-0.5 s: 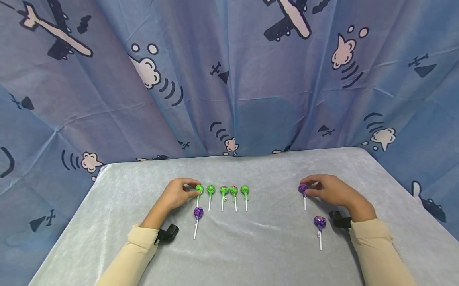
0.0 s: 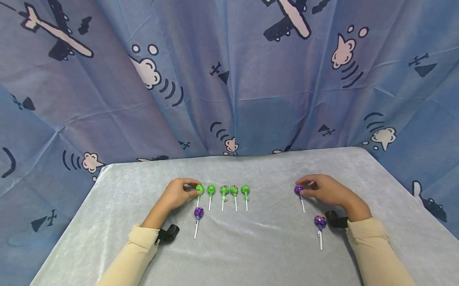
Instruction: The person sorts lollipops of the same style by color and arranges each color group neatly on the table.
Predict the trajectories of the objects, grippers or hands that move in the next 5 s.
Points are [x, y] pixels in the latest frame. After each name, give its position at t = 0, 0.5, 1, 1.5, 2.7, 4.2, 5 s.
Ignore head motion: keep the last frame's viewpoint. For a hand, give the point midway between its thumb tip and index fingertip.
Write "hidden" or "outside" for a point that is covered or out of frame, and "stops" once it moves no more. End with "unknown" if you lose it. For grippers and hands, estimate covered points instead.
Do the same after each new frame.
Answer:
purple lollipop: [300, 195] [299, 195] [300, 196] [302, 190] [295, 188] [229, 201] [215, 213]
right hand: [305, 189] [304, 190] [304, 190] [307, 185] [301, 183] [235, 195] [221, 208]

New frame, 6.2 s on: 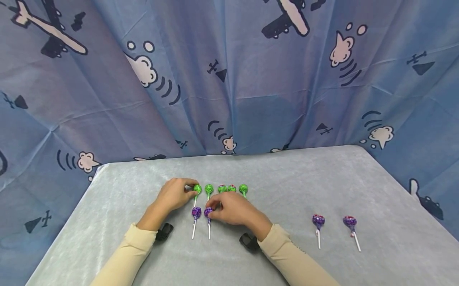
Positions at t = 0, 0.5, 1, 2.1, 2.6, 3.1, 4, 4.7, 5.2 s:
purple lollipop: [351, 228] [351, 228] [351, 228] [351, 228] [351, 228] [351, 228] [340, 215] [326, 206] [326, 206]
right hand: [216, 213] [216, 212] [216, 210] [297, 193] [333, 195] [347, 216] [341, 210] [328, 202] [331, 201]

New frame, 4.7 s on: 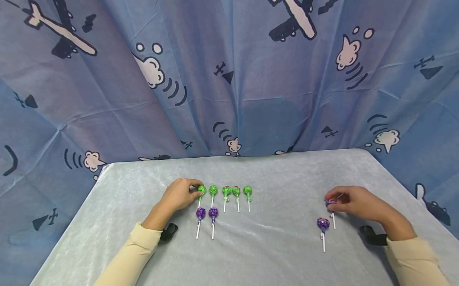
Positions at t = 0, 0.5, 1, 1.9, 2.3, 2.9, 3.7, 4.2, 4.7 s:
purple lollipop: [332, 209] [331, 209] [331, 209] [334, 200] [331, 200] [326, 200] [290, 192] [266, 188] [249, 199]
right hand: [333, 205] [336, 204] [335, 204] [340, 194] [337, 195] [332, 195] [296, 188] [272, 183] [256, 193]

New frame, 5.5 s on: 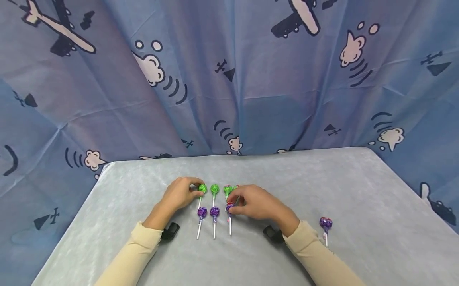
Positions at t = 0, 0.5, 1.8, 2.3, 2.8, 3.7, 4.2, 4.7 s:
purple lollipop: [229, 213] [225, 221] stops
right hand: [236, 208] [231, 214] [240, 207] [272, 203] [303, 210] [327, 216] [331, 223] [327, 221]

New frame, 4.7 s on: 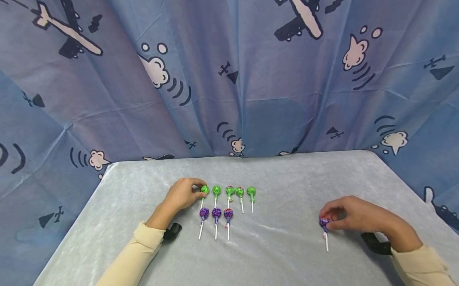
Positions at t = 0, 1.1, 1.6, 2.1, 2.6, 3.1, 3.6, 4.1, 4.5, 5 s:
purple lollipop: [325, 228] [321, 218] [321, 218] [321, 216] [325, 209] [321, 210] [316, 211] [291, 200] [268, 195] [258, 204]
right hand: [330, 223] [325, 213] [326, 213] [326, 211] [331, 204] [327, 205] [321, 205] [298, 196] [275, 191] [265, 198]

